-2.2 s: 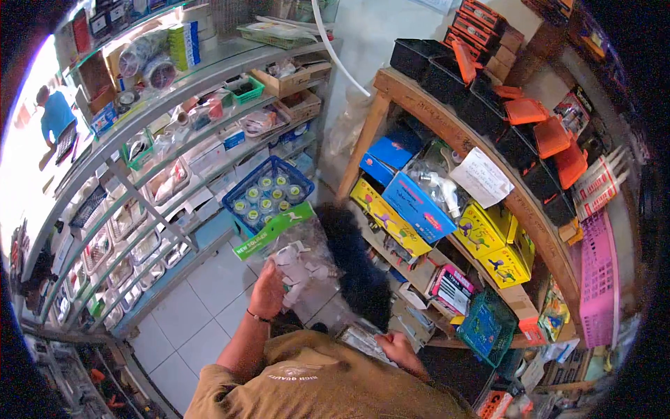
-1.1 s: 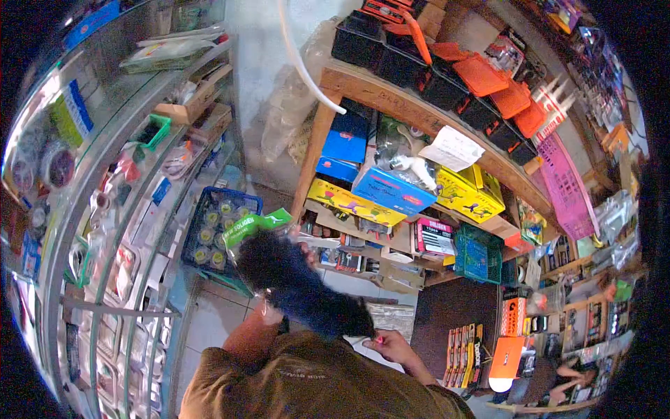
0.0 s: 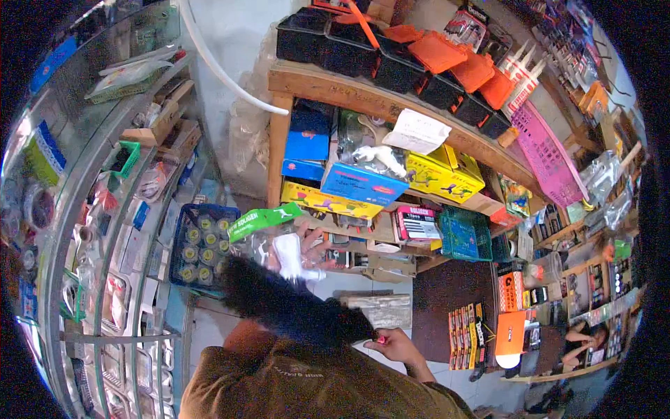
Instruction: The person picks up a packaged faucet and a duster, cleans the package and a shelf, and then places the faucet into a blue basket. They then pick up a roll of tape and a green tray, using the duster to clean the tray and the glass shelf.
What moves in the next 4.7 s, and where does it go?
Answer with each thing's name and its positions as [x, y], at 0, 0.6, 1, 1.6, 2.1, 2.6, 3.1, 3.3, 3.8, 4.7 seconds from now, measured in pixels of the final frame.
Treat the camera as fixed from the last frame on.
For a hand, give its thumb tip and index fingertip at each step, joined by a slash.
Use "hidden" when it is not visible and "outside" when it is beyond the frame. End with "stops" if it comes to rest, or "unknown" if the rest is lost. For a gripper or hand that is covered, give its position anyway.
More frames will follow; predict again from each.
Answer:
clear faucet package with green header: [274, 243] [263, 243] [258, 255] [277, 262] [330, 201] [373, 150] [375, 154] [368, 154] [379, 148] [379, 148]
black feather duster with pink handle: [298, 309] [300, 297] [337, 265] [453, 224] [459, 172] [444, 177] stops
left hand: [279, 240]/[308, 225] [277, 233]/[304, 226] [260, 246]/[286, 237] [260, 247]/[288, 246] [313, 183]/[322, 183] [364, 130]/[340, 130] [370, 121]/[360, 114] [363, 117]/[353, 107] [367, 152]/[353, 129] [205, 275]/[199, 270]
right hand: [365, 343]/[381, 345] [361, 344]/[377, 347] [379, 336]/[388, 339] [455, 293]/[461, 301] [460, 163]/[455, 162] [401, 174]/[414, 152] [409, 140]/[412, 135] [404, 139]/[406, 136] [408, 162]/[423, 150] [248, 284]/[248, 277]

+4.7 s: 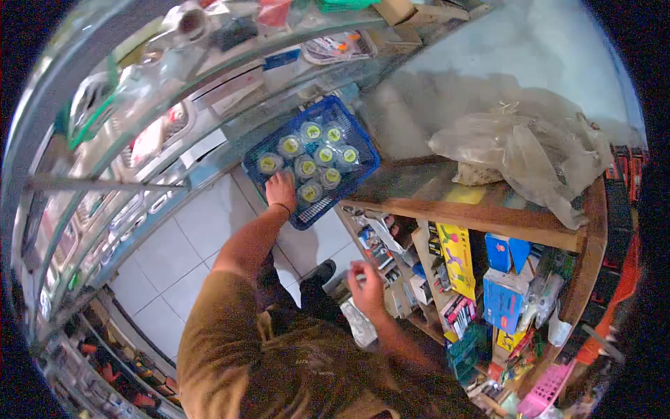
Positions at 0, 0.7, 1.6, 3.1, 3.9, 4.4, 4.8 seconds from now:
green plastic lattice tray: [467, 351] [467, 351] [441, 365] hidden hidden hidden hidden
clear wrapped tape roll with yellow label: [283, 180] [292, 175] [401, 350] [187, 272] [201, 271] [213, 286] [217, 291]
left hand: [289, 189]/[287, 177] [288, 180]/[283, 157] [408, 351]/[405, 333] [169, 283]/[174, 225] [180, 282]/[192, 226] [195, 300]/[201, 239] [200, 305]/[204, 248]
right hand: [349, 275]/[354, 266] [452, 350]/[456, 348] [421, 365]/[420, 361] outside outside outside outside

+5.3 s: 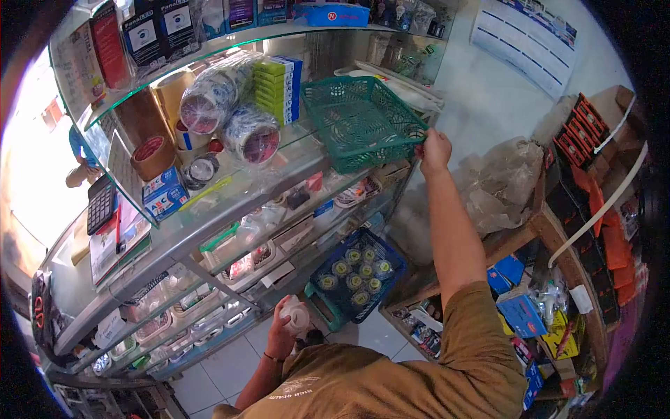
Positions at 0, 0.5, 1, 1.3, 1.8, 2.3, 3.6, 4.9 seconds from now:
black feather duster with pink handle: [564, 340] [564, 340] [564, 340] [564, 340] [564, 340] [564, 340] [564, 340] [414, 371]
green plastic lattice tray: [364, 122] [363, 118] [350, 126] [341, 115] [350, 114] [348, 116] [350, 127] [350, 127]
clear wrapped tape roll with yellow label: [296, 316] [294, 314] [296, 301] [296, 305] [298, 302] [300, 309] [473, 365] [424, 344]
left hand: [288, 317]/[289, 297] [285, 314]/[288, 296] [288, 303]/[292, 284] [289, 305]/[292, 286] [290, 302]/[293, 283] [294, 308]/[297, 289] [473, 365]/[480, 345] [404, 339]/[421, 330]
right hand: [428, 129]/[425, 132] [431, 123]/[426, 126] [389, 164]/[391, 169] [353, 144]/[350, 156] [375, 131]/[372, 140] [371, 130]/[363, 140] [522, 374]/[520, 377] [454, 404]/[456, 404]

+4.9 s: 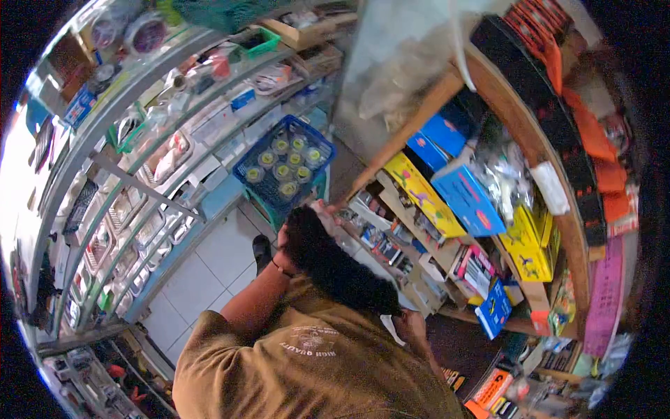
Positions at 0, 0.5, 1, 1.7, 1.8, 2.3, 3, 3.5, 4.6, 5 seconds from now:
black feather duster with pink handle: [340, 267] [271, 215] [257, 196] [332, 132] [297, 164] [288, 131] [307, 113] [320, 115] outside outside
green plastic lattice tray: [225, 13] [225, 13] [225, 13] [225, 13] [225, 13] [225, 13] [225, 13] [225, 13] [225, 13] outside
clear wrapped tape roll with yellow label: [325, 218] [223, 158] [218, 119] [253, 99] [272, 100] [263, 87] [250, 68] [259, 65] [290, 15] outside
left hand: [294, 208]/[321, 199] [198, 148]/[223, 137] [196, 119]/[218, 108] [241, 89]/[250, 87] [253, 95]/[265, 92] [231, 65]/[258, 62] [226, 59]/[257, 58] [236, 53]/[264, 52] [229, 30]/[227, 12] [228, 23]/[219, 5]
right hand: [393, 315]/[397, 315] [327, 256]/[337, 246] [301, 247]/[309, 246] [355, 192]/[356, 190] [357, 192]/[360, 188] [328, 181]/[338, 183] [317, 177]/[324, 181] [324, 181]/[330, 187] [281, 25]/[304, 21] [286, 1]/outside

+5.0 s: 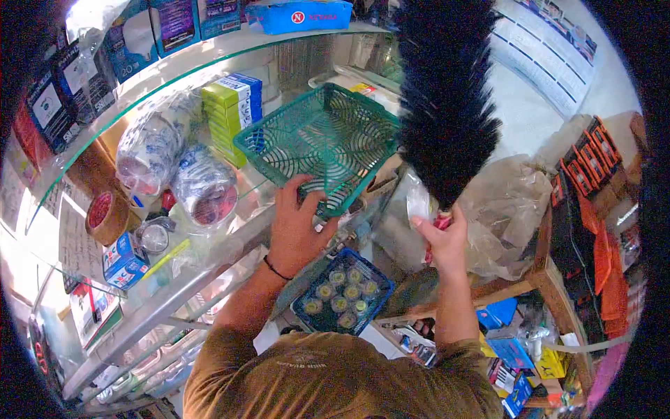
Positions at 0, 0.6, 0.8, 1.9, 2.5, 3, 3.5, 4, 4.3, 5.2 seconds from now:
black feather duster with pink handle: [446, 100] [436, 92] [419, 93] [256, 129] [248, 120] [303, 110] [478, 166] [449, 185] [424, 196] [436, 158]
green plastic lattice tray: [322, 147] [329, 152] [328, 154] [340, 163] [327, 158] [316, 175] [341, 157] stops
clear wrapped tape roll with yellow label: [419, 202] [425, 184] [429, 179] [363, 127] [339, 116] [348, 127] [360, 141] [351, 129] stops
left hand: [333, 219]/[323, 192] [332, 222]/[310, 182] [325, 237]/[312, 217] [330, 219]/[321, 197] [341, 220]/[326, 197] [337, 208]/[320, 190] [359, 150]/[344, 132] [341, 141]/[347, 115] [337, 132]/[338, 114] [251, 113]/[230, 99]
right hand: [414, 218]/[433, 191] [425, 204]/[447, 166] [428, 196]/[447, 151] [362, 134]/[345, 104] [345, 111]/[333, 97] [418, 149]/[418, 137] [416, 266]/[422, 256] [409, 283]/[414, 282] [406, 284]/[412, 290] [378, 252]/[380, 260]

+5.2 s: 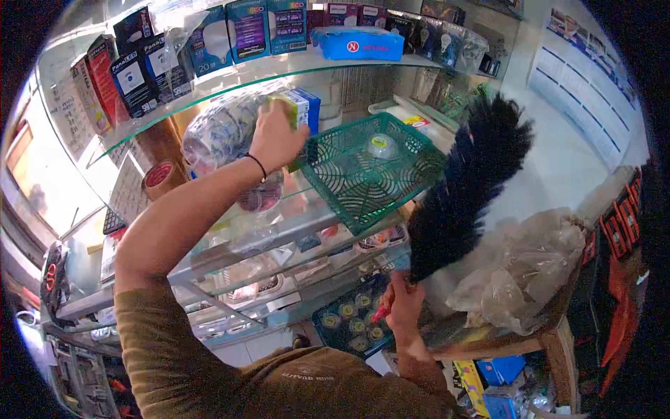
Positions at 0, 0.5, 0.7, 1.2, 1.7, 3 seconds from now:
black feather duster with pink handle: [467, 194] [471, 149] [461, 139] [461, 139] [478, 152] [509, 163]
green plastic lattice tray: [368, 170] [364, 172] [359, 172] [359, 172] [361, 182] [380, 193]
stack of green and blue small boxes: [298, 117] [295, 116] [297, 116] [306, 114] [320, 118] [367, 114]
left hand: [305, 124]/[289, 109] [272, 102]/[304, 120] [268, 98]/[304, 115] [283, 93]/[315, 109] [298, 90]/[327, 111] [351, 85]/[375, 102]
right hand: [395, 273]/[395, 282] [391, 211]/[392, 222] [382, 201]/[390, 204] [378, 208]/[391, 200] [390, 225]/[400, 214] [417, 257]/[421, 243]

